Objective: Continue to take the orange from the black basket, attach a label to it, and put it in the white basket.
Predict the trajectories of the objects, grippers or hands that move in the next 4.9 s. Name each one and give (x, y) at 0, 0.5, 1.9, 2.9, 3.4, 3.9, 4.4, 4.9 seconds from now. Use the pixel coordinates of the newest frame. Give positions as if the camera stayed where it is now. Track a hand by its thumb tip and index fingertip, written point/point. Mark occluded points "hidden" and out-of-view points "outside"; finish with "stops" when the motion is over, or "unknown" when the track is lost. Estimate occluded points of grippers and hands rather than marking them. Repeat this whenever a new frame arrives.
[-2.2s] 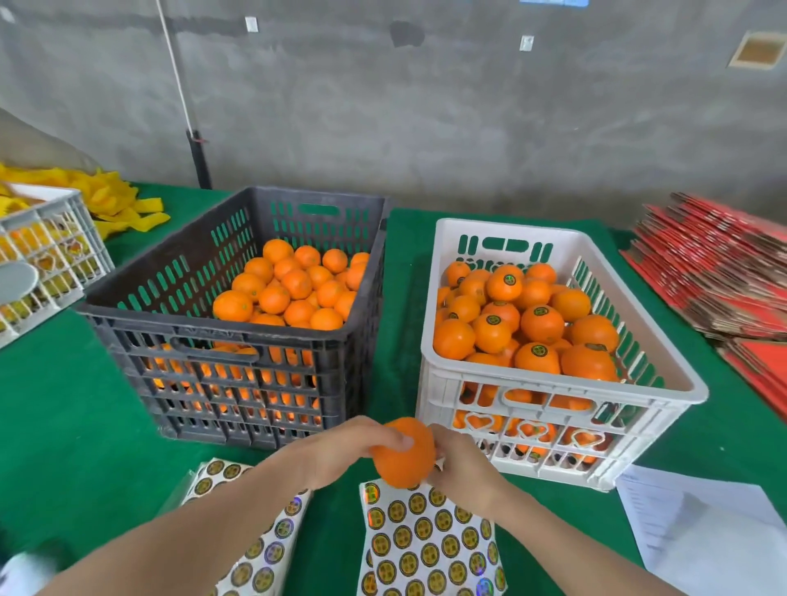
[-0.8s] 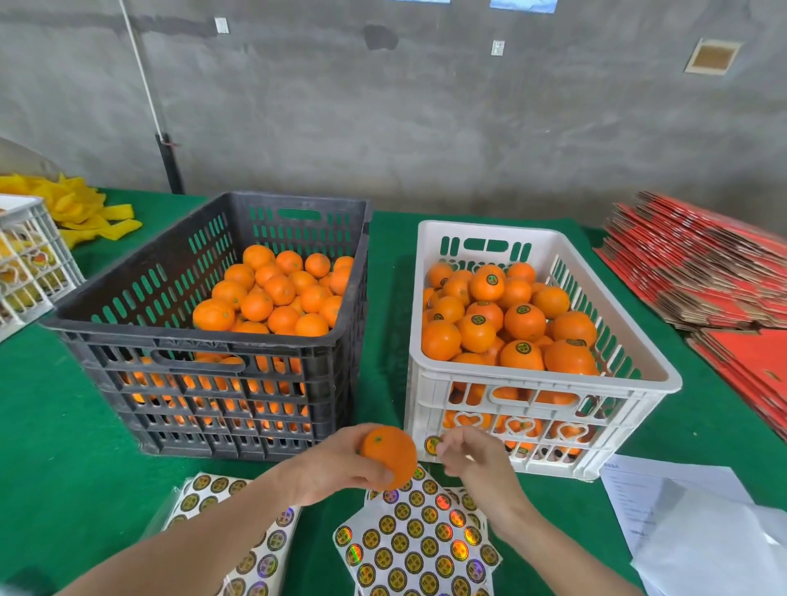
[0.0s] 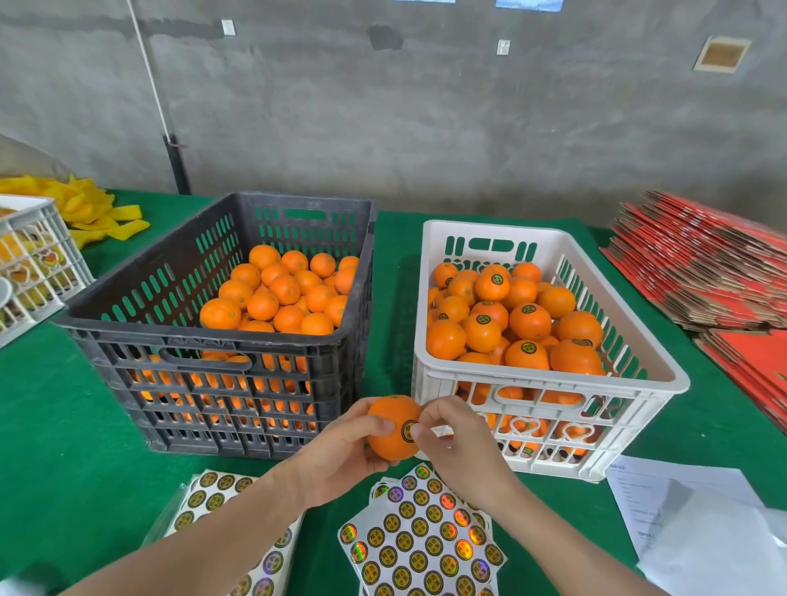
orange: (395, 428) (407, 418) (535, 272) stops
orange: hidden hidden hidden hidden hidden (290, 265) (339, 283) (389, 423)
left hand: (399, 435)/(406, 406) (413, 433)/(421, 393) (482, 341)/(478, 328) unknown
right hand: (409, 422)/(415, 432) (411, 433)/(427, 377) (506, 285)/(506, 256) (319, 298)/(296, 279) (315, 302)/(293, 287) (332, 278)/(313, 258) (313, 308)/(353, 257) (409, 449)/(413, 422)

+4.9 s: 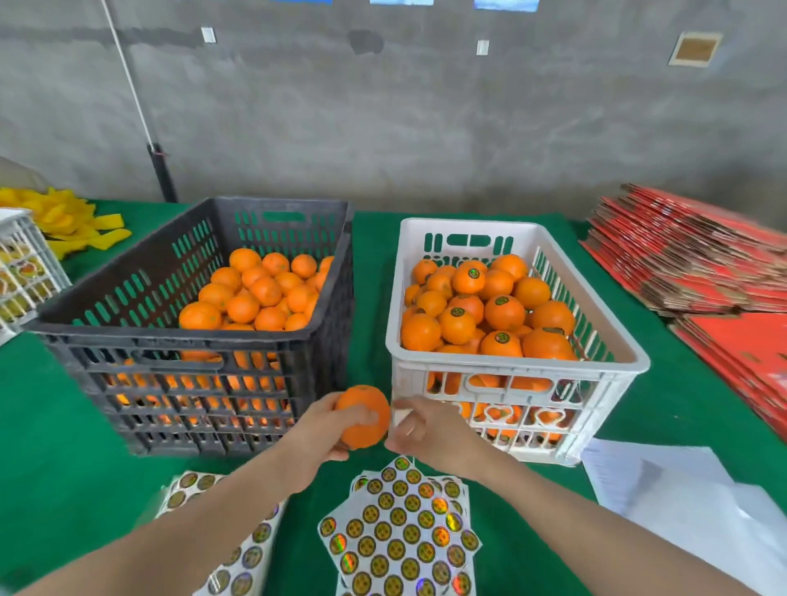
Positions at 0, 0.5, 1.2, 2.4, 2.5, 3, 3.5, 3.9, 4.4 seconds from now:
orange: (362, 415) (348, 437) (387, 445) (384, 443) (387, 444) (386, 444) (385, 433) (390, 438) (437, 391)
sheet of round stickers: (398, 531) (402, 536) (390, 554) (396, 549) (395, 549) (389, 544) stops
round gold sticker: hidden hidden hidden (405, 476) (406, 477) (405, 463) (404, 448) (406, 446) (458, 407)
left hand: (380, 418)/(367, 401) (357, 427)/(349, 430) (393, 431)/(396, 433) (388, 430)/(401, 441) (391, 431)/(402, 441) (394, 426)/(396, 436) (389, 445)/(394, 416) (396, 444)/(399, 422) (448, 379)/(437, 375)
right hand: (382, 440)/(387, 415) (409, 467)/(417, 472) (405, 471)/(398, 480) (408, 466)/(405, 467) (409, 467)/(410, 472) (413, 478)/(414, 485) (405, 444)/(407, 448) (403, 439)/(411, 442) (409, 420)/(429, 346)

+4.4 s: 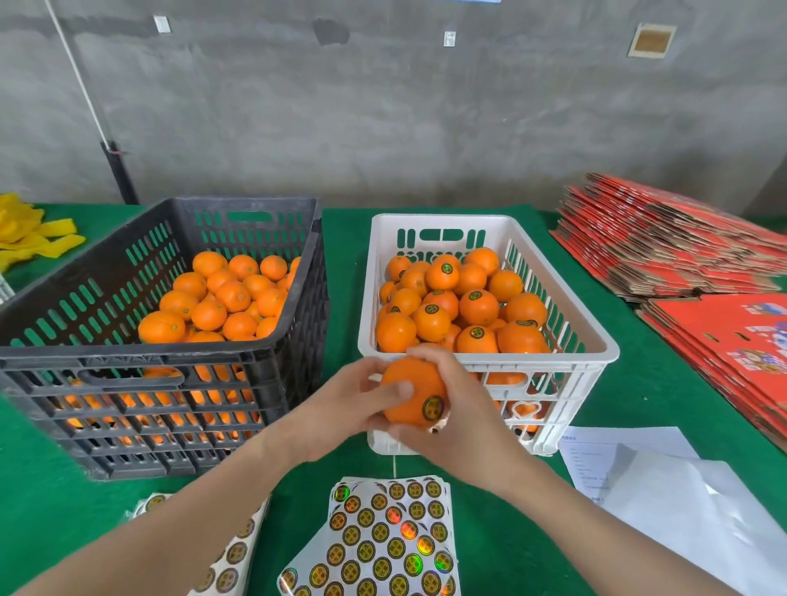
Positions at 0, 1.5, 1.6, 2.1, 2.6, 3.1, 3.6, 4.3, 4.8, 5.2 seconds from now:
orange: (412, 393) (450, 346) stops
orange: (161, 328) (161, 328) (160, 330) (208, 284) (211, 270) (318, 433) (344, 442) (358, 446) stops
round gold sticker: (433, 408) (443, 337) stops
left hand: (420, 382)/(410, 376) (189, 312)/(198, 305) (192, 319)/(201, 303) (209, 301)/(225, 277) (207, 312)/(253, 238) (335, 435)/(336, 424) (353, 439)/(360, 430) (366, 437)/(376, 432) stops
right hand: (382, 426)/(401, 348) (209, 307)/(208, 276) (219, 304)/(215, 281) (218, 266)/(207, 258) (357, 445)/(349, 454) (371, 467)/(370, 467) (377, 460)/(373, 457) (383, 462)/(381, 466) (379, 458)/(385, 464) (375, 473)/(378, 472)

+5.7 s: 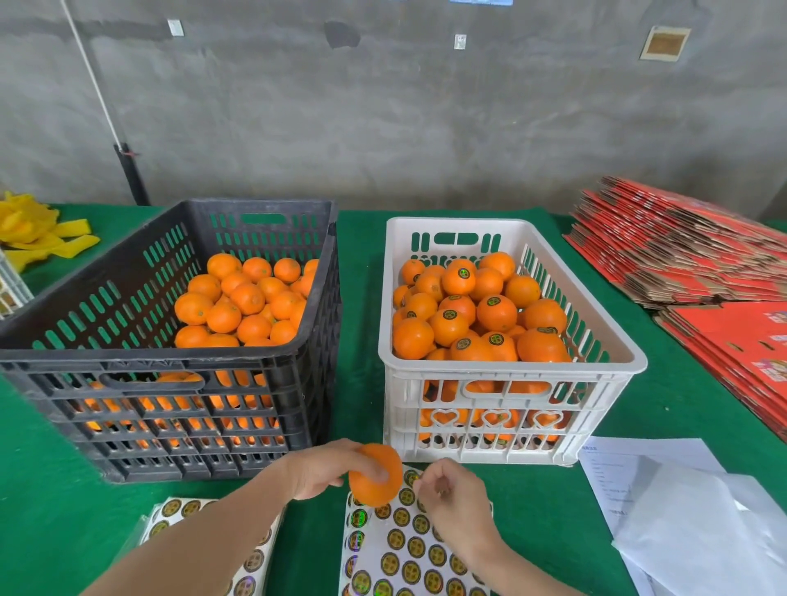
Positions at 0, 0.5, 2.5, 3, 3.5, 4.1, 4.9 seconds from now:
orange: (375, 474) (384, 439) hidden (409, 267) stops
orange: hidden hidden hidden hidden (243, 291) (358, 365) (342, 446)
sheet of round stickers: (416, 547) (427, 502) (427, 502) (427, 502) (427, 502) (427, 502) (422, 529)
round gold sticker: (397, 475) (403, 454) hidden (415, 263) stops
left hand: (392, 476)/(391, 460) (391, 469)/(395, 421) (391, 268)/(393, 264) unknown
right hand: (416, 483)/(418, 492) (402, 448)/(410, 454) (395, 227)/(397, 206) (264, 302)/(255, 305) (307, 284)/(281, 283) (409, 427)/(402, 432) (446, 467)/(456, 465)

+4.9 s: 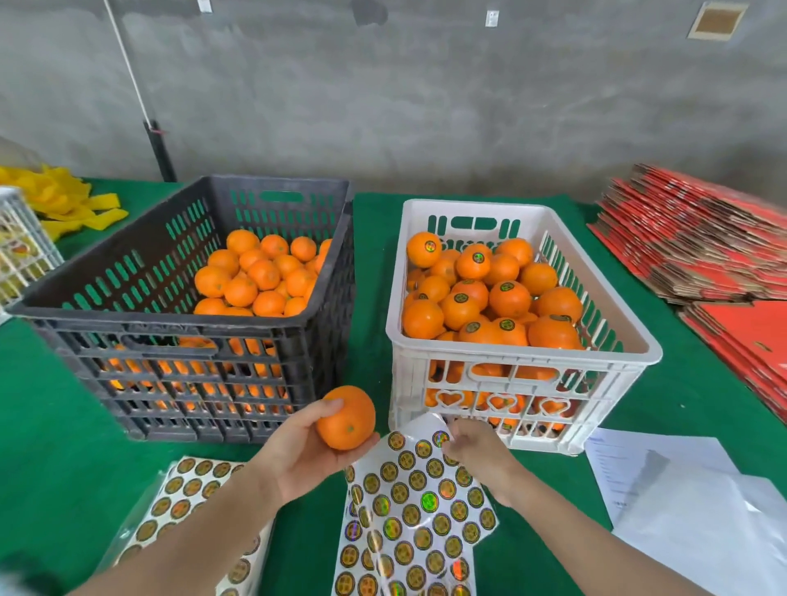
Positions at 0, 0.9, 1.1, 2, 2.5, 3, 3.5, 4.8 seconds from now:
orange: (346, 418) (370, 448) (367, 454) (384, 440) (379, 399) (385, 361) (405, 363) hidden
sheet of round stickers: (421, 504) (407, 547) (409, 549) (403, 537) (415, 510) stops
round gold sticker: hidden hidden hidden (408, 482) (427, 399) (397, 369) (416, 372) hidden
left hand: (358, 404)/(357, 398) (374, 457)/(393, 436) (367, 461)/(391, 440) (390, 438)/(405, 428) (375, 395)/(399, 391) (383, 333)/(409, 350) (414, 327)/(426, 351) (438, 294)/(444, 296)
right hand: (448, 447)/(458, 446) (398, 457)/(398, 457) (393, 463)/(386, 465) (420, 466)/(411, 473) (425, 403)/(425, 410) (400, 360)/(399, 367) (392, 374)/(393, 317) (443, 224)/(452, 198)

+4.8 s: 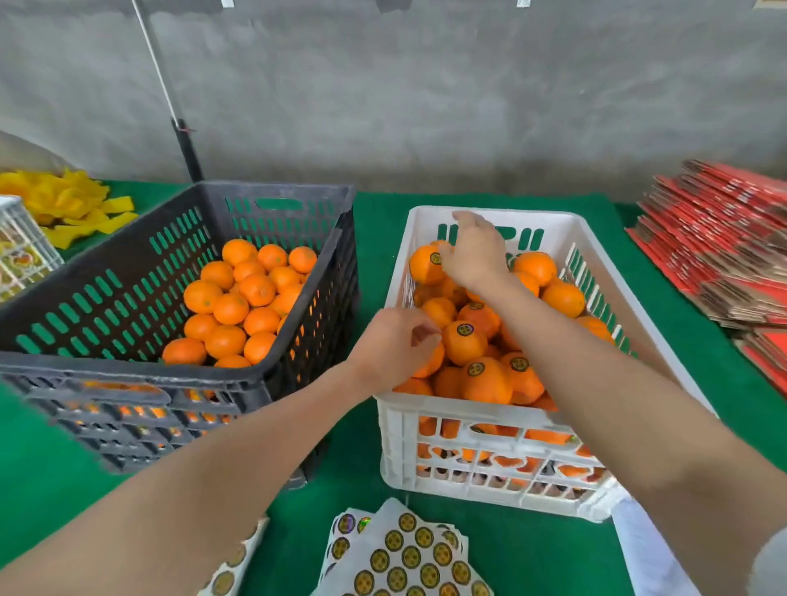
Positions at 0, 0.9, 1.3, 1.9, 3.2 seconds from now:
sheet of round stickers: (403, 559) (395, 576) (395, 568) (398, 582) (427, 580)
left hand: (434, 331)/(441, 333) (325, 457)/(351, 437) (340, 508)/(321, 519) (356, 488)/(350, 501) (365, 533)/(368, 537)
right hand: (446, 242)/(458, 210) (379, 509)/(382, 497) (394, 477)/(391, 488) (335, 515)/(338, 507) (353, 546)/(344, 539)

